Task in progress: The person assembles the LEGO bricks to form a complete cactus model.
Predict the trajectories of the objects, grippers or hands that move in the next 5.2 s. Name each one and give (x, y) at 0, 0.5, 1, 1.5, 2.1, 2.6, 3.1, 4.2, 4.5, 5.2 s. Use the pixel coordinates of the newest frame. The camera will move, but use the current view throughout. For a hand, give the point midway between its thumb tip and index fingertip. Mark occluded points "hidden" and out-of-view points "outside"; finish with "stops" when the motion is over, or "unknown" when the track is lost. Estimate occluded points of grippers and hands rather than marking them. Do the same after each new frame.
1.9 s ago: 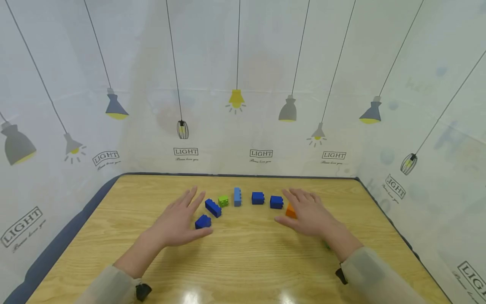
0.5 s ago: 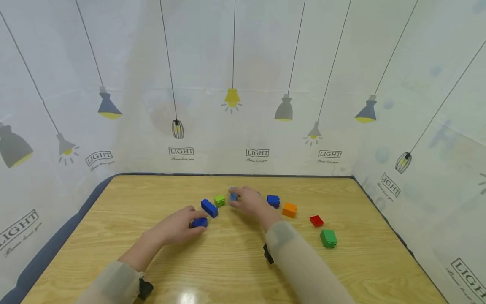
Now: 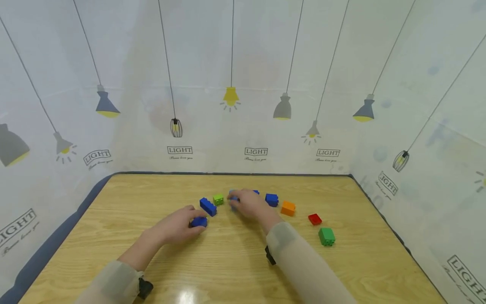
dark blue square brick: (199, 222) (199, 223) (202, 223) (208, 226) (225, 232) (241, 239) (245, 239) (245, 247) stops
light blue long brick: (232, 198) (237, 206) (241, 210) (253, 217) (265, 221) (272, 222) (272, 223) (252, 237) stops
left hand: (209, 219) (209, 219) (210, 220) (215, 224) (229, 228) (243, 236) (247, 234) (244, 237) stops
right hand: (229, 199) (235, 205) (242, 209) (255, 214) (266, 213) (270, 216) (268, 218) (249, 232) stops

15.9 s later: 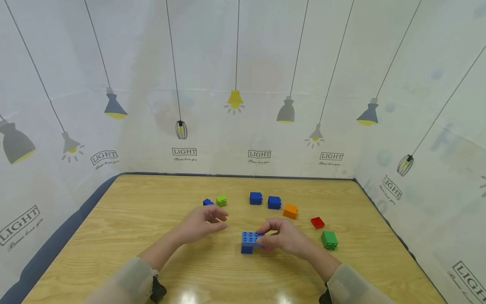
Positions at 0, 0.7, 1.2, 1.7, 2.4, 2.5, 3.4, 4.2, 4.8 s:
lime green square brick: (221, 201) (221, 201) (223, 201) (222, 200) (227, 192) (229, 194) (240, 224) (246, 233) (247, 234)
left hand: (229, 218) (219, 191) (224, 194) (227, 197) (231, 189) (233, 191) (244, 216) (249, 224) (250, 227)

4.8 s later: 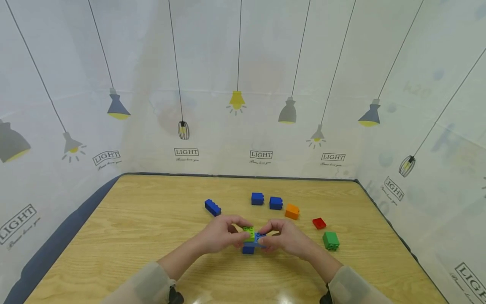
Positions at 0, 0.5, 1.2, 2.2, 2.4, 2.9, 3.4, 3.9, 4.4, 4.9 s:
left hand: (252, 228) (252, 229) (253, 229) (253, 224) (253, 225) (253, 224) (245, 215) (222, 203) (219, 203) (219, 209)

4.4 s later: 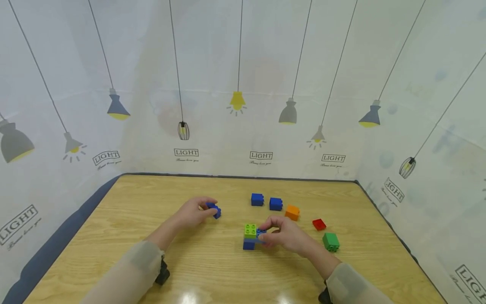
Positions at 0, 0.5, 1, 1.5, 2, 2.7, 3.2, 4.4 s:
dark blue long brick: (214, 209) (213, 207) (213, 209) (219, 208) (225, 209) (240, 220) (243, 225) (246, 225)
left hand: (219, 204) (219, 210) (217, 205) (224, 202) (233, 208) (247, 216) (252, 219) (254, 220)

